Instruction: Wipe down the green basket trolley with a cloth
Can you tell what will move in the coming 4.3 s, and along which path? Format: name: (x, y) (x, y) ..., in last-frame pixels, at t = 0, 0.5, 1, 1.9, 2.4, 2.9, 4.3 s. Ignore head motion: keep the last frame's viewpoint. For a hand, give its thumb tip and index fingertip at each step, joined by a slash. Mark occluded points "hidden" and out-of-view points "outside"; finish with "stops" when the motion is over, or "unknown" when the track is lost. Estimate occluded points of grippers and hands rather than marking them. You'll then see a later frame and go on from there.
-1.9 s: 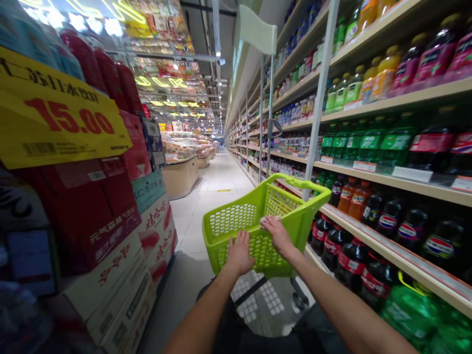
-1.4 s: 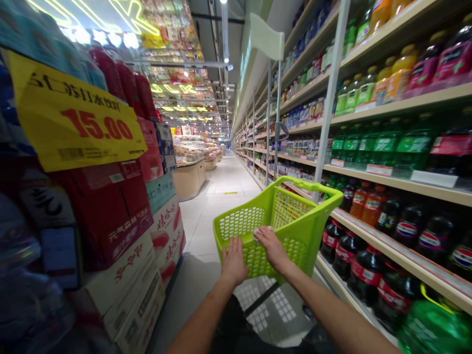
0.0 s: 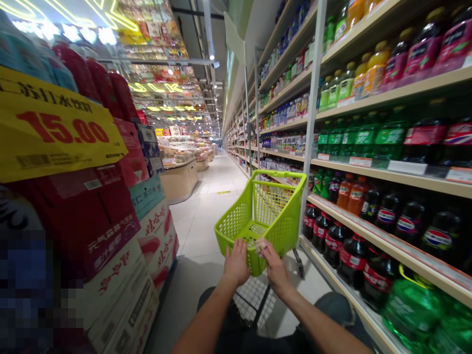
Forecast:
small whitish cloth: (261, 246) (268, 267) (270, 270) (253, 261) (271, 250) (286, 235) (277, 241)
left hand: (247, 270)/(244, 243) (251, 267)/(252, 242) (243, 260)/(247, 240) (228, 260)/(233, 240) (246, 260)/(248, 238) (244, 262)/(248, 241) (253, 274)/(256, 247)
right hand: (268, 260)/(257, 249) (276, 274)/(263, 266) (264, 277)/(254, 274) (258, 266)/(250, 262) (279, 263)/(268, 256) (291, 242)/(281, 232) (284, 253)/(274, 242)

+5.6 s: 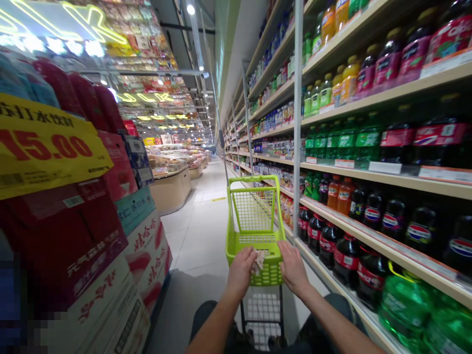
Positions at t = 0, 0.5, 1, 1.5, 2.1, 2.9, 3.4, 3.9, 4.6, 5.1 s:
small whitish cloth: (259, 261) (259, 261) (260, 258) (243, 255) (248, 256) (262, 258) (260, 258) (251, 256) (277, 261) (284, 260)
left hand: (250, 262)/(256, 254) (252, 262)/(259, 253) (254, 260)/(260, 251) (237, 259)/(243, 249) (242, 259)/(247, 247) (256, 259)/(260, 249) (254, 260)/(257, 251) (250, 256)/(252, 251) (271, 263)/(273, 253) (278, 265)/(282, 254)
right hand: (287, 262)/(277, 243) (282, 263)/(272, 247) (286, 261)/(277, 246) (284, 268)/(273, 251) (284, 272)/(272, 252) (287, 274)/(274, 249) (288, 273)/(277, 250) (288, 273)/(279, 250) (289, 272)/(280, 249) (292, 271)/(282, 248)

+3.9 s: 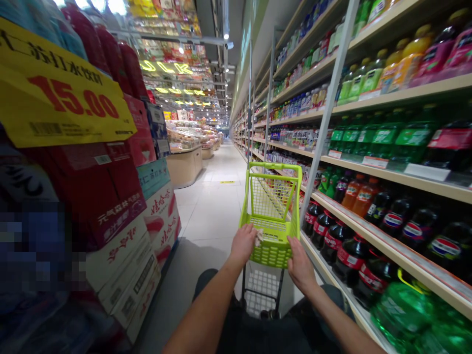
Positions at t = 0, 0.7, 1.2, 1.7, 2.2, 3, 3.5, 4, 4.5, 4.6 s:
green basket trolley: (271, 219) (271, 218) (273, 218) (272, 220) (268, 215) (254, 218) (250, 221) (248, 225) stops
small whitish cloth: (258, 237) (283, 246) (290, 246) (259, 239) (282, 241) (252, 225) (271, 227) (253, 221) (241, 212) (228, 206)
left hand: (258, 237)/(260, 233) (277, 247)/(280, 238) (284, 250)/(289, 241) (258, 237)/(259, 239) (281, 243)/(280, 243) (250, 227)/(253, 222) (264, 226)/(267, 223) (248, 220)/(252, 215) (235, 212)/(239, 207) (226, 207)/(231, 201)
right hand: (292, 259)/(287, 237) (293, 258)/(288, 236) (296, 257)/(290, 235) (290, 259)/(286, 240) (313, 251)/(302, 232) (293, 247)/(286, 244) (302, 250)/(297, 231) (292, 249)/(284, 233) stops

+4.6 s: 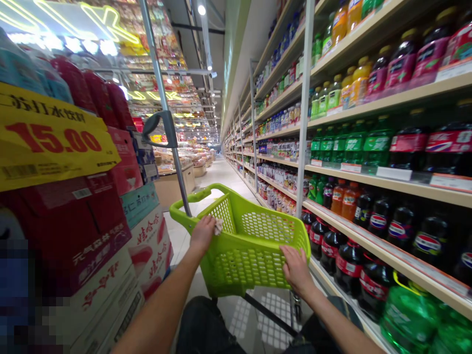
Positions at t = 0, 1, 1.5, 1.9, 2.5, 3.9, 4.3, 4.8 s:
small whitish cloth: (218, 226) (250, 235) (243, 233) (262, 240) (283, 239) (284, 238) (312, 260) (288, 268)
left hand: (216, 228)/(221, 221) (243, 237)/(249, 230) (237, 234)/(242, 226) (253, 237)/(259, 228) (228, 242)/(234, 228) (235, 246)/(238, 227) (238, 249)/(240, 228) (237, 251)/(241, 230)
right hand: (289, 263)/(279, 247) (301, 258)/(293, 241) (302, 260)/(293, 242) (269, 254)/(264, 231) (290, 247)/(280, 241) (293, 249)/(283, 240) (321, 274)/(309, 262) (298, 273)/(285, 262)

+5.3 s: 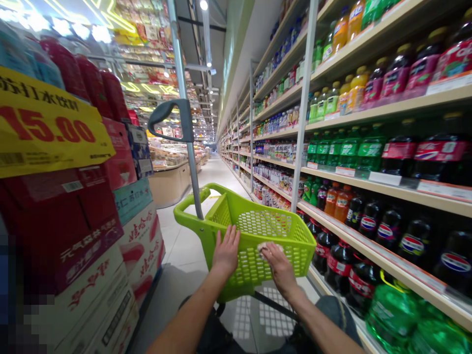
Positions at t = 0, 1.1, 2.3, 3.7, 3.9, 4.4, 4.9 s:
small whitish cloth: (265, 249) (234, 260) (238, 241) (295, 248) (306, 255) (286, 237) (288, 237)
left hand: (233, 252)/(239, 231) (211, 248)/(217, 228) (205, 257)/(209, 235) unknown
right hand: (272, 261)/(261, 252) (239, 261)/(228, 257) (241, 251)/(232, 246) (306, 260)/(295, 248) (313, 265)/(303, 256) (292, 244)/(282, 235) (295, 250)/(285, 239)

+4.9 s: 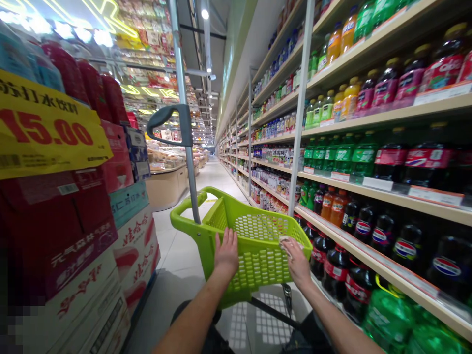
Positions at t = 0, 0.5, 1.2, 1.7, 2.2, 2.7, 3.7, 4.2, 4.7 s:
small whitish cloth: (284, 241) (285, 240) (286, 239) (273, 238) (254, 237) (243, 235) (213, 231) (209, 240) (213, 245)
left hand: (233, 253)/(236, 233) (235, 254)/(237, 234) (241, 257)/(244, 235) (242, 256)/(244, 235) (242, 255)/(245, 236) (225, 250)/(227, 230) (193, 243)/(198, 221) stops
right hand: (291, 254)/(282, 243) (293, 253)/(285, 243) (292, 247)/(284, 239) (280, 248)/(272, 238) (261, 246)/(253, 236) (252, 245)/(244, 235) (215, 237)/(205, 231) (213, 253)/(204, 250) (214, 256)/(205, 254)

